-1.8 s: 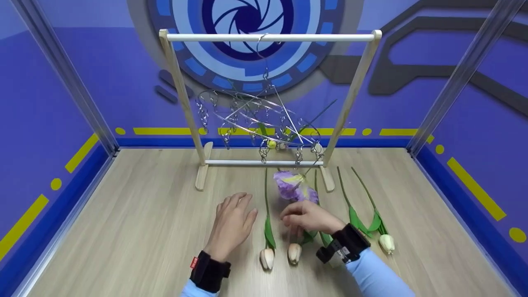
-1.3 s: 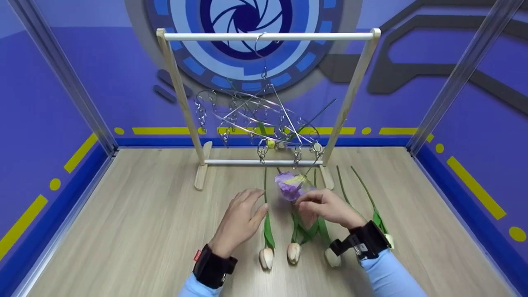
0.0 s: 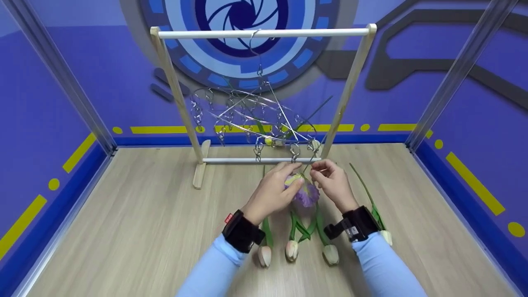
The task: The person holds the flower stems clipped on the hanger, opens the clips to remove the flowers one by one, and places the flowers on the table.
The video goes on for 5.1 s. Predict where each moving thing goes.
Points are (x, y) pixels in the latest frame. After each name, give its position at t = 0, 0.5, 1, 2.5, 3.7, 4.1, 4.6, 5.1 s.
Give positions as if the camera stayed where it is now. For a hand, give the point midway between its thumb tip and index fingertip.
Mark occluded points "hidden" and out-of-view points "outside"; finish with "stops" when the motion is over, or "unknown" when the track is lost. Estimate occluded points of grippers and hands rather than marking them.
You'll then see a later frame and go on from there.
purple iris flower: (304, 190) (306, 195) (301, 205) (279, 222) (282, 225) stops
left hand: (305, 174) (308, 164) (305, 161) (287, 174) (273, 181) stops
right hand: (314, 172) (309, 168) (306, 177) (287, 199) (284, 205) stops

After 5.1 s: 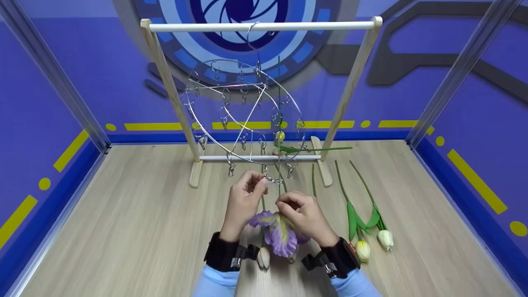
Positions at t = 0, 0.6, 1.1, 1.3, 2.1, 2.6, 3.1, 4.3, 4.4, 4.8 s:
purple iris flower: (280, 229) (280, 230) (280, 230) (280, 230) (279, 230) (281, 230) (282, 229) (295, 226) (295, 226) (286, 227)
left hand: (270, 184) (270, 184) (269, 184) (269, 183) (269, 182) (270, 178) (271, 179) (242, 192) stops
right hand: (280, 206) (281, 206) (281, 207) (281, 207) (282, 207) (282, 206) (284, 205) (304, 204) (305, 205) (299, 207)

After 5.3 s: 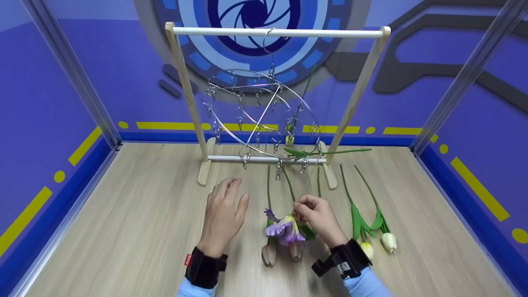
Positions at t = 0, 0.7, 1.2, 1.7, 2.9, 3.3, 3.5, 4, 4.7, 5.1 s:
purple iris flower: (285, 227) (282, 228) (263, 225) (252, 225) (241, 232) (239, 233) (238, 232) (237, 233) (247, 233) (247, 233)
left hand: (247, 190) (243, 190) (239, 189) (235, 187) (227, 193) stops
right hand: (297, 210) (287, 208) (273, 205) (260, 205) (248, 217) (248, 217) (247, 217) (246, 217) (254, 212) (269, 209)

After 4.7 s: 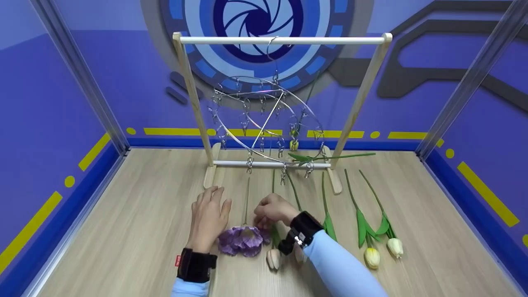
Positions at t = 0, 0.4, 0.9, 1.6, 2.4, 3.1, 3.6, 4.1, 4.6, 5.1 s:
pale pink tulip: (308, 158) (308, 158) (308, 158) (308, 158) (308, 158) (310, 158) (307, 167) (309, 180) (309, 192) (305, 203)
left hand: (230, 196) (231, 196) (240, 197) (258, 201) (292, 199) (307, 191) (305, 189) (303, 190) (306, 191) (312, 188)
right hand: (259, 217) (273, 214) (293, 213) (320, 203) (333, 179) (336, 161) (335, 160) (334, 162) (333, 167) (326, 172)

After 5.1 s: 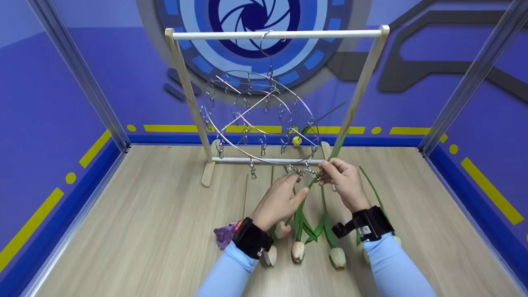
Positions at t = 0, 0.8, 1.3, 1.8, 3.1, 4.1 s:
pale pink tulip: (302, 200) (297, 209) (293, 210) (294, 211) (305, 216) (304, 217)
left hand: (308, 185) (303, 181) (299, 179) (300, 177) (298, 185) (294, 189)
right hand: (323, 168) (311, 173) (306, 180) (301, 197) (306, 201) (303, 204)

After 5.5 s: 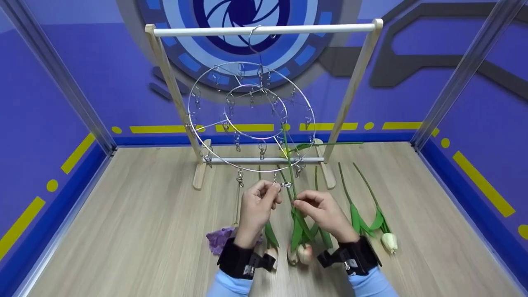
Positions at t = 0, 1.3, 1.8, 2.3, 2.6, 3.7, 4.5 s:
left hand: (283, 191) (282, 190) (284, 186) (289, 189) (284, 191) (247, 197) (235, 194)
right hand: (297, 206) (297, 207) (296, 207) (297, 206) (298, 204) (310, 195) (309, 198)

